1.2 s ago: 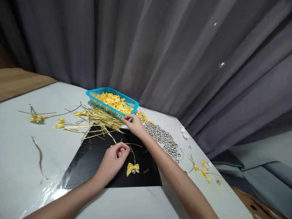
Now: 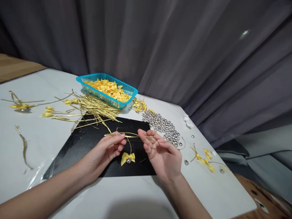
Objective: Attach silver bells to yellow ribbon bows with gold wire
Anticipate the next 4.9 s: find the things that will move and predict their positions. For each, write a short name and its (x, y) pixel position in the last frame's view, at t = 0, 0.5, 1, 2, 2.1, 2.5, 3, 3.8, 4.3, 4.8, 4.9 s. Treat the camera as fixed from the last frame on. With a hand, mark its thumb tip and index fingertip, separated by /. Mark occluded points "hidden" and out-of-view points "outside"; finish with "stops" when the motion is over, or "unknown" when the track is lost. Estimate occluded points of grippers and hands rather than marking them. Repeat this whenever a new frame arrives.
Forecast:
thin gold wire: (131, 136) (125, 146) (127, 140) (138, 143) (135, 138) (127, 143) (137, 142) (135, 145) (131, 144) (130, 153) (129, 154)
left hand: (125, 137)/(123, 136) (122, 137)/(119, 135) (127, 141)/(131, 132) (140, 166)/(144, 175) (141, 159)/(147, 159) (132, 142)/(136, 139) (134, 143)/(136, 137) (128, 144)/(124, 139) (118, 135)/(121, 131) (127, 140)/(116, 149) (127, 142)/(113, 152)
right hand: (155, 140)/(151, 134) (140, 140)/(135, 139) (149, 135)/(145, 133) (154, 134)/(149, 127) (151, 140)/(151, 127) (144, 142)/(142, 140) (150, 139)/(148, 136) (151, 140)/(147, 137) (144, 142)/(139, 142) (141, 140)/(140, 148) (139, 143)/(138, 149)

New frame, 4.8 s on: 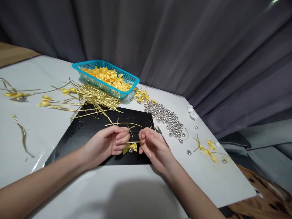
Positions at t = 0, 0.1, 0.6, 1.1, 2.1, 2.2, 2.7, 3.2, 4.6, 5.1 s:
yellow ribbon bow with silver bell: (130, 148) (130, 148) (130, 148) (130, 148) (130, 148) (130, 148) (130, 148) (130, 144) (133, 141) (135, 142)
thin gold wire: (132, 142) (131, 143) (134, 140) (131, 145) (131, 143) (131, 143) (132, 144) (134, 166) (132, 152) (132, 149)
left hand: (128, 130)/(116, 138) (129, 132)/(114, 141) (132, 139)/(128, 151) (130, 142)/(127, 153) (129, 143)/(122, 151) (129, 143)/(122, 152) (133, 142)/(125, 153) (131, 146)/(129, 145) (135, 140)/(134, 138) (136, 140)/(131, 136)
right hand: (144, 130)/(142, 138) (141, 132)/(141, 139) (137, 137)/(138, 142) (131, 141)/(134, 147) (132, 142)/(132, 142) (131, 143)/(132, 142) (132, 141)/(134, 144) (136, 164)/(141, 166) (133, 139)/(134, 142) (133, 140)/(134, 140)

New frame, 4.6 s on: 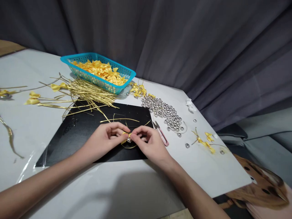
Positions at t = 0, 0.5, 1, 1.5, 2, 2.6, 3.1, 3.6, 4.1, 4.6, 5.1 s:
yellow ribbon bow with silver bell: (128, 136) (130, 137) (129, 137) (129, 135) (130, 136) (130, 137) (130, 137) (130, 137) (130, 138) (134, 145) (134, 150)
thin gold wire: (128, 147) (129, 145) (130, 146) (130, 142) (130, 146) (128, 144) (132, 136) (133, 137) (133, 138) (133, 152) (142, 140)
left hand: (131, 135)/(130, 134) (132, 135)/(127, 132) (132, 135)/(129, 144) (131, 133)/(127, 142) (131, 136)/(131, 141) (132, 135)/(131, 141) (132, 136)/(132, 139) (132, 135)/(131, 139) (132, 136)/(130, 140) (135, 141)/(134, 145) (135, 147)/(133, 152)
right hand: (129, 134)/(130, 137) (129, 136)/(130, 136) (131, 134)/(131, 138) (132, 134)/(131, 134) (133, 134)/(132, 138) (132, 135)/(133, 137) (131, 137)/(132, 139) (131, 136)/(133, 136) (133, 139)/(131, 141) (129, 137)/(128, 140) (150, 132)/(154, 136)

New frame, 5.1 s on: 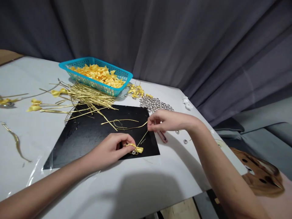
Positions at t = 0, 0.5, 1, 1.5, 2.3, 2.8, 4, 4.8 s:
yellow ribbon bow with silver bell: (135, 149) (126, 137) (130, 132) (129, 129) (129, 129) (129, 128) (127, 127) (128, 129)
thin gold wire: (142, 139) (139, 139) (137, 140) (132, 141) (135, 142) (135, 134) (130, 136) (131, 137)
left hand: (136, 146)/(135, 151) (133, 138)/(133, 143) (131, 130)/(128, 135) (129, 127)/(129, 132) (130, 128)/(130, 130) (129, 125)/(130, 129) (127, 125)/(126, 132) (129, 129)/(128, 132)
right hand: (149, 131)/(153, 134) (127, 146)/(127, 153) (144, 146)/(141, 149) (136, 152)/(131, 146) (140, 139)/(137, 145) (142, 141)/(137, 146) (134, 138)/(131, 147) (136, 138)/(134, 145)

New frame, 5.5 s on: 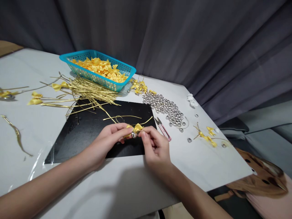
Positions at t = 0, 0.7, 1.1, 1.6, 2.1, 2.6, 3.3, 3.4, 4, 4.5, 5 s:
left hand: (136, 128)/(135, 135) (133, 123)/(132, 130) (134, 125)/(133, 134) (136, 131)/(135, 137) (138, 133)/(135, 141) (134, 129)/(133, 137) (134, 130)/(132, 137) (135, 130)/(132, 136) (136, 130)/(130, 139) (135, 132)/(129, 139) (134, 135)/(133, 134)
right hand: (141, 133)/(139, 139) (143, 135)/(145, 141) (140, 126)/(143, 124) (135, 128)/(138, 134) (138, 129)/(140, 132) (142, 136)/(143, 144) (142, 136)/(142, 144) (142, 136)/(141, 144) (143, 138)/(137, 142) (143, 137)/(132, 140) (140, 141)/(132, 145)

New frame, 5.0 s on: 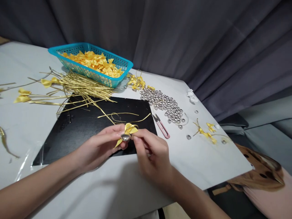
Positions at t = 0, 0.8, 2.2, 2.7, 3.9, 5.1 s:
yellow ribbon bow with silver bell: (127, 133) (129, 137) (132, 141) (131, 138) (129, 131) (130, 137)
thin gold wire: (134, 128) (137, 132) (140, 136) (138, 134) (134, 136) (137, 132)
left hand: (127, 134)/(127, 133) (131, 135)/(125, 143) (132, 136)/(127, 146) (131, 135)/(128, 142) (129, 128)/(125, 134) (132, 133)/(125, 142)
right hand: (135, 140)/(126, 145) (142, 137)/(135, 138) (144, 145)/(139, 150) (140, 142)/(138, 150) (137, 138)/(135, 144) (136, 143)/(132, 146)

